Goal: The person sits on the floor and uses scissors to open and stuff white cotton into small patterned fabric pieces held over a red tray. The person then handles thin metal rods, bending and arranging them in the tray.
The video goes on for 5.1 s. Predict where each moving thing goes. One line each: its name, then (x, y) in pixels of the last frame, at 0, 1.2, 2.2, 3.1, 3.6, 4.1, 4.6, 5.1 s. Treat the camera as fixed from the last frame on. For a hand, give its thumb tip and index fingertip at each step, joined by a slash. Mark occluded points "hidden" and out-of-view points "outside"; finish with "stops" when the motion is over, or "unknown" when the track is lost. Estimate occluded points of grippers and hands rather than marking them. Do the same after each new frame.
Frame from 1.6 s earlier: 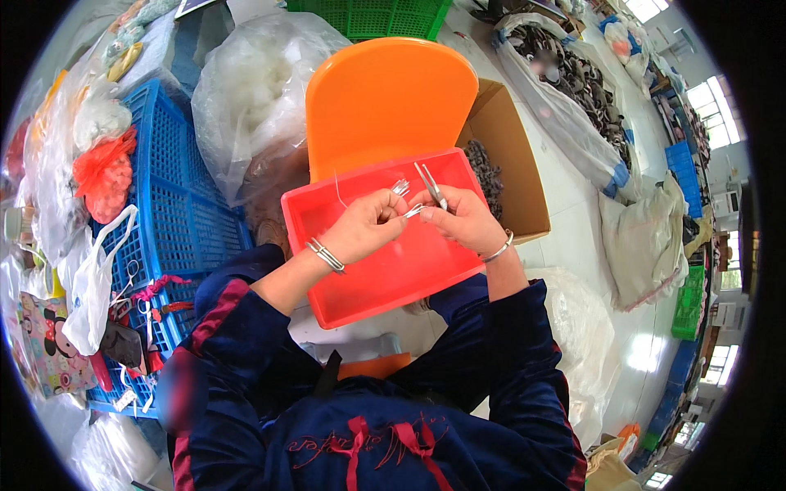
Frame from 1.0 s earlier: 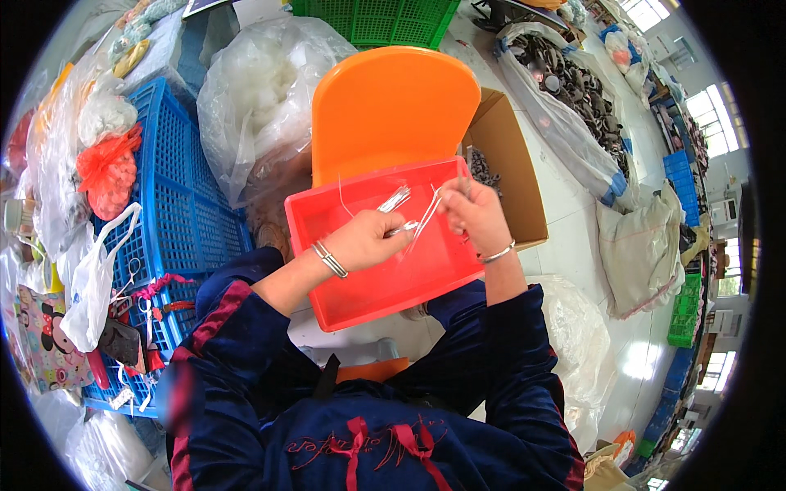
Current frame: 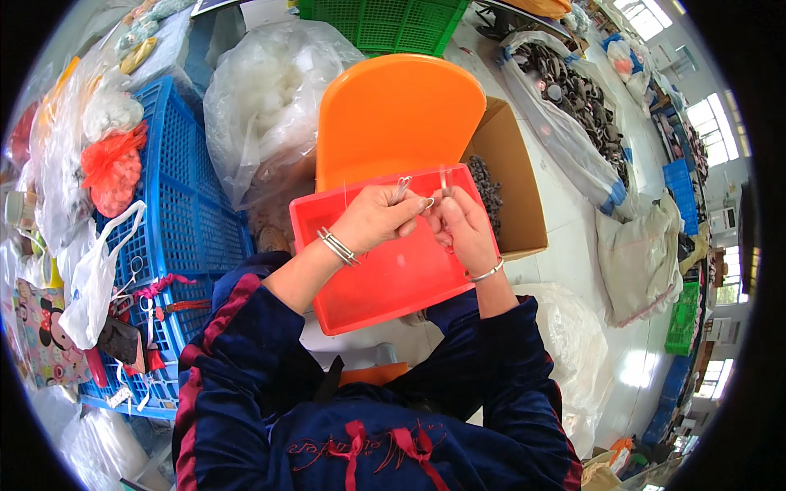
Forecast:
small metal thread snips: (445, 185) (424, 232) (427, 234) (413, 205) (422, 199) (429, 197) (473, 177) (428, 197)
thin silver wire strip: (429, 203) (413, 239) (413, 243) (396, 218) (402, 211) (407, 209) (421, 195) (403, 211)
left hand: (420, 200)/(420, 217) (418, 238)/(423, 246) (422, 241)/(428, 253) (403, 230)/(394, 235) (399, 217)/(397, 225) (398, 215)/(397, 223) (383, 208)/(379, 217) (405, 215)/(406, 231)
right hand: (439, 205)/(434, 210) (430, 242)/(437, 236) (434, 242)/(444, 239) (407, 220)/(410, 218) (412, 213)/(413, 219) (417, 207)/(429, 220) (460, 186)/(459, 195) (415, 210)/(412, 215)

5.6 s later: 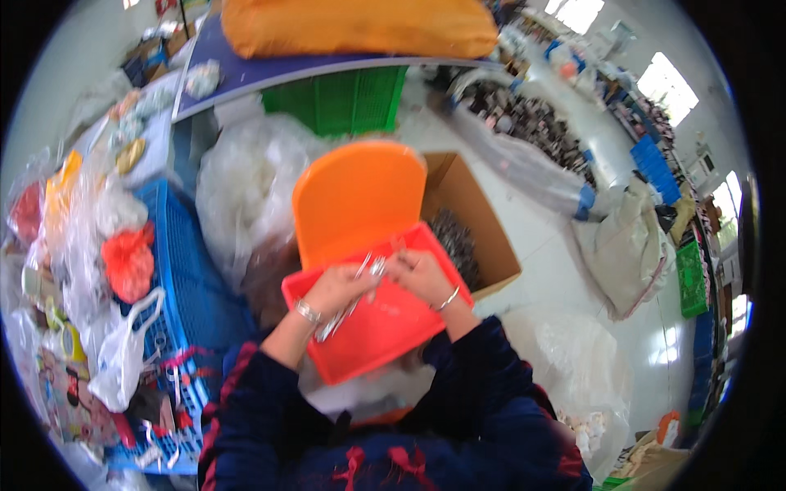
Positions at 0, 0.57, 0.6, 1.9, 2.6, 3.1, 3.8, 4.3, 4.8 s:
small metal thread snips: (400, 254) (410, 243) (410, 243) (405, 247) (382, 259) (383, 260) (383, 261) (383, 260) (393, 256)
left hand: (375, 279)/(372, 293) (380, 277)/(382, 286) (380, 277)/(381, 287) (379, 275)/(382, 287) (375, 276)/(383, 271) (375, 279)/(385, 270) (376, 278)/(384, 274) stops
right hand: (387, 264)/(383, 267) (396, 258)/(394, 270) (395, 258)/(393, 269) (390, 261)/(385, 268) (391, 264)/(389, 282) (392, 265)/(393, 283) (391, 265)/(396, 284) (391, 265)/(396, 283) (401, 263)/(400, 275)

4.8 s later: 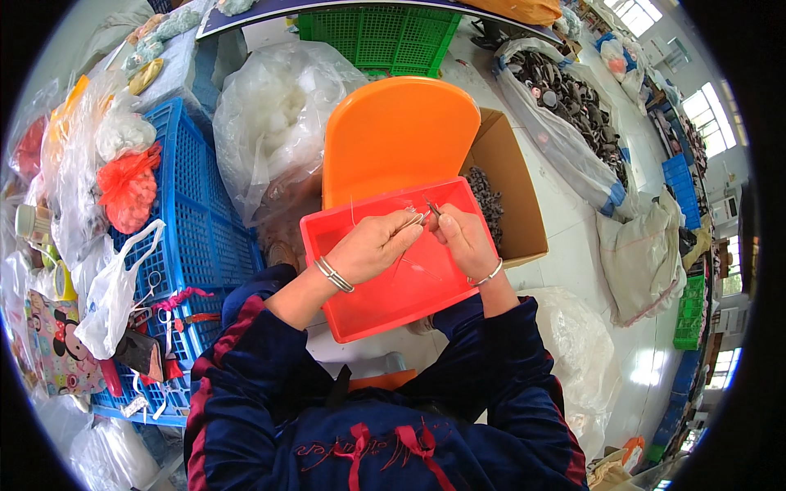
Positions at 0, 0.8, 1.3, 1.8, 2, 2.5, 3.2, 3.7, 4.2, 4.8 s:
small metal thread snips: (434, 209) (424, 250) (424, 256) (424, 259) (425, 254) (432, 227) (437, 215) (448, 203) (442, 205) (473, 187)
thin silver wire strip: (418, 220) (420, 254) (422, 260) (422, 263) (423, 258) (409, 231) (412, 223) (416, 223) (417, 226) (433, 223)
left hand: (418, 230)/(419, 232) (419, 253)/(426, 273) (420, 261)/(421, 285) (419, 264)/(416, 286) (420, 262)/(417, 285) (407, 240)/(399, 260) (410, 232)/(405, 252) (412, 229)/(408, 249) (412, 235)/(408, 254) (415, 244)/(406, 264)
right hand: (442, 217)/(436, 231) (431, 251)/(429, 256) (428, 260)/(426, 259) (426, 262)/(426, 260) (426, 262)/(424, 259) (415, 238)/(414, 237) (417, 226)/(415, 231) (427, 217)/(423, 225) (423, 217)/(425, 231) (454, 197)/(452, 210)

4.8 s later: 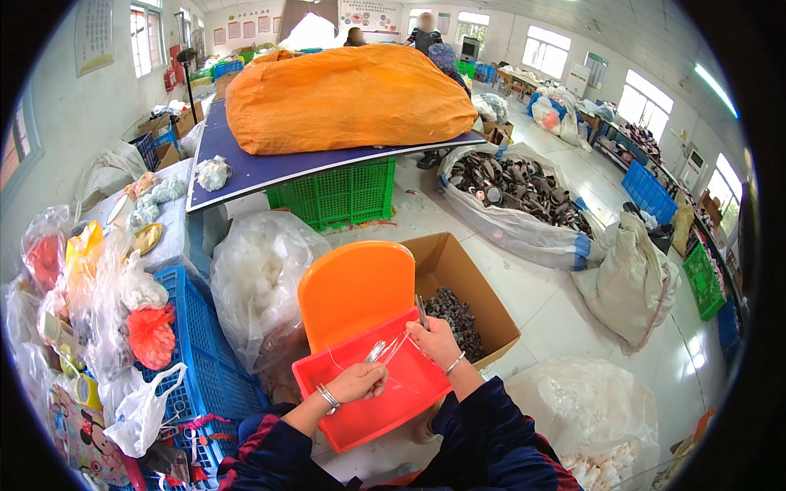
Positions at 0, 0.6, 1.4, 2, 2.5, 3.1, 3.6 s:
small metal thread snips: (421, 312) (434, 312) (458, 343) (450, 350) stops
left hand: (383, 368)/(381, 384) (380, 398)/(373, 404) (370, 400)/(370, 405) (361, 398)/(361, 410) stops
right hand: (407, 324)/(409, 334) (424, 322)/(426, 334) (452, 355)/(455, 363) (443, 357)/(448, 360) stops

